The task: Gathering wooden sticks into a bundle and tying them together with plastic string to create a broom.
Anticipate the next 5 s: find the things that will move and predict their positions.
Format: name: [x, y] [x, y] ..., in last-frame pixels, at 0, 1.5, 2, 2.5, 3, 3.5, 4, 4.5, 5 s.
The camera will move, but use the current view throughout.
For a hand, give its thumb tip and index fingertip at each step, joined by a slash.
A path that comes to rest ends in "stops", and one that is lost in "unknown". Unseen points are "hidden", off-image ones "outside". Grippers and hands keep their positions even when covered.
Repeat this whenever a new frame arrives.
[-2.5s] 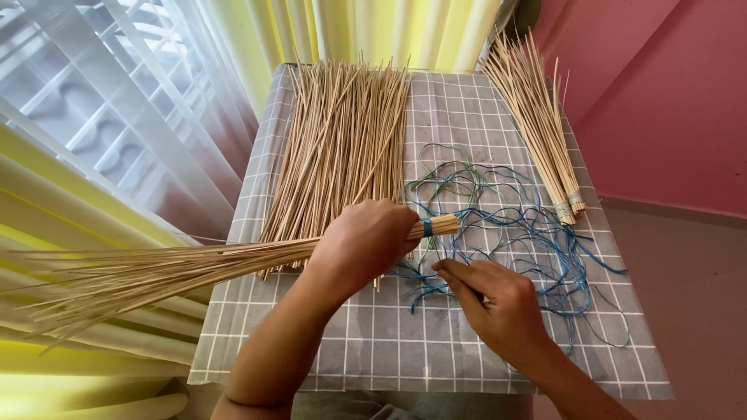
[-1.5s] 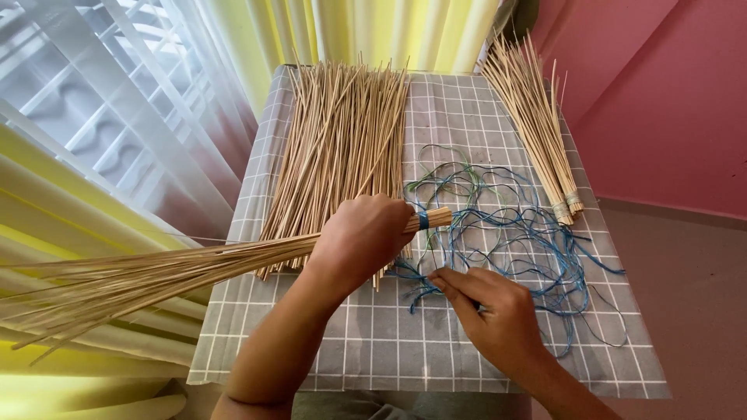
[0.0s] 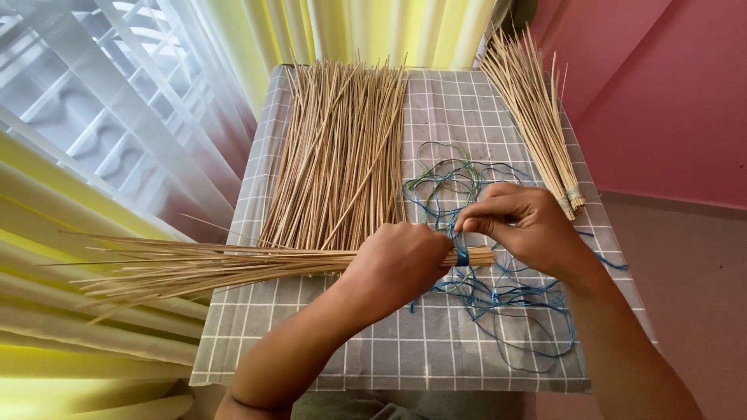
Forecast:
bundle of thin wooden sticks: [280, 262] [279, 258] [281, 258] [281, 258] [280, 260] [282, 261] [284, 264] [277, 270] [265, 266]
blue plastic tying string: [461, 251] [445, 249] [446, 249] [444, 245] [446, 248] [446, 247] [449, 250] [451, 250] [456, 245]
left hand: [436, 270]/[433, 261] [431, 254]/[409, 259] [430, 255]/[409, 260] [434, 251]/[404, 259] [432, 256]/[407, 263] [431, 254]/[409, 261] [430, 256]/[410, 268] [439, 257]/[411, 269] [439, 261]/[434, 248]
right hand: [461, 223]/[455, 218] [470, 276]/[446, 268] [457, 280]/[445, 268] [448, 280]/[442, 269] [448, 286]/[443, 270] [448, 285]/[443, 277] [466, 279]/[460, 274] [457, 247]/[458, 242] [465, 233]/[463, 230]

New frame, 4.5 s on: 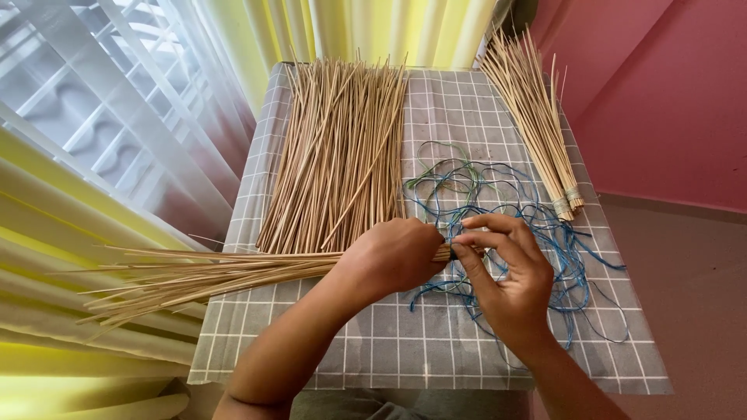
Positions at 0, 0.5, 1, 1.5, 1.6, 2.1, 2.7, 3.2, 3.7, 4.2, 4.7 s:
bundle of thin wooden sticks: [278, 268] [266, 264] [264, 259] [267, 277] [270, 282] [291, 280] [295, 279] [283, 307] [291, 339] stops
blue plastic tying string: [453, 249] [458, 244] [457, 238] [454, 245] [454, 247] [462, 251] [463, 254] [454, 265] [434, 290] [427, 283] [432, 287]
left hand: [440, 256]/[412, 267] [440, 260]/[435, 247] [456, 233]/[430, 258] [441, 218]/[437, 233] [445, 219]/[442, 230] [465, 224]/[464, 230] [459, 231]/[461, 234] [445, 291]/[441, 256] [426, 310]/[423, 298] [429, 288]/[428, 280] [431, 291]/[429, 288]
right hand: [459, 246]/[460, 241] [466, 232]/[465, 229] [466, 233]/[463, 231] [463, 239]/[459, 235] [461, 240]/[457, 235] [467, 240]/[465, 232] [468, 239]/[463, 232] [463, 249]/[457, 247] [433, 280]/[437, 278] stops

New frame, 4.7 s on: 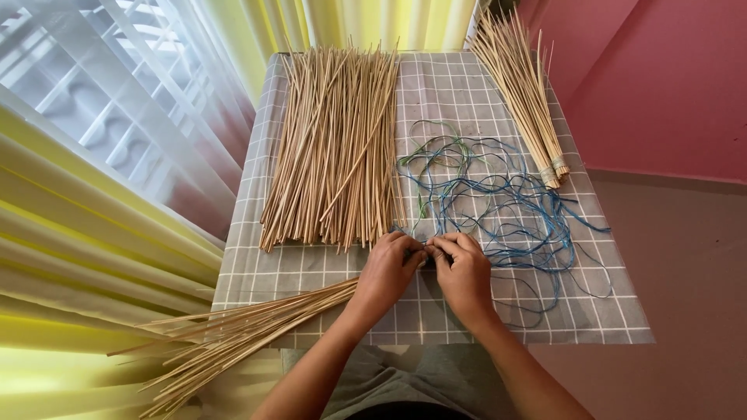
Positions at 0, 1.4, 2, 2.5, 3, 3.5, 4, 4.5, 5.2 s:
right hand: [428, 245]/[429, 242] [427, 239]/[425, 236] [425, 239]/[426, 234] [430, 235]/[429, 231] [440, 253]/[435, 244] [448, 241]/[446, 236] [443, 254]/[437, 247] [434, 264]/[435, 252] [432, 262]/[434, 248]

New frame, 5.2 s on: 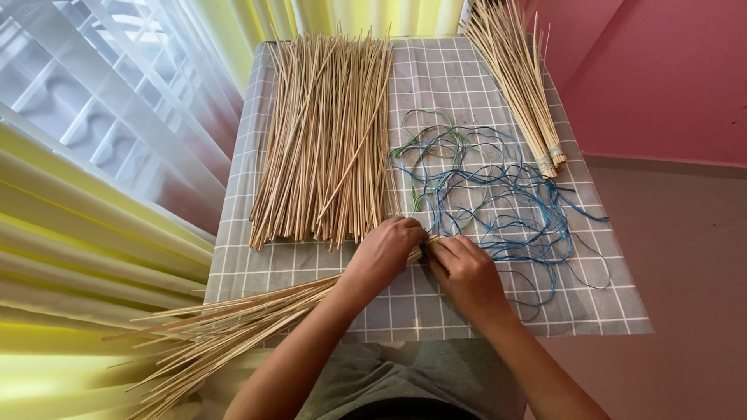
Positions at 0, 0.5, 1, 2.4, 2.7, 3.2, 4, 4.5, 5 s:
right hand: [427, 257]/[429, 243] [429, 255]/[431, 246] [424, 254]/[424, 252] [426, 249]/[429, 238] [426, 250]/[429, 241] [426, 245]/[426, 241] [422, 250]/[430, 249] [425, 263]/[429, 259] [424, 258]/[425, 258]

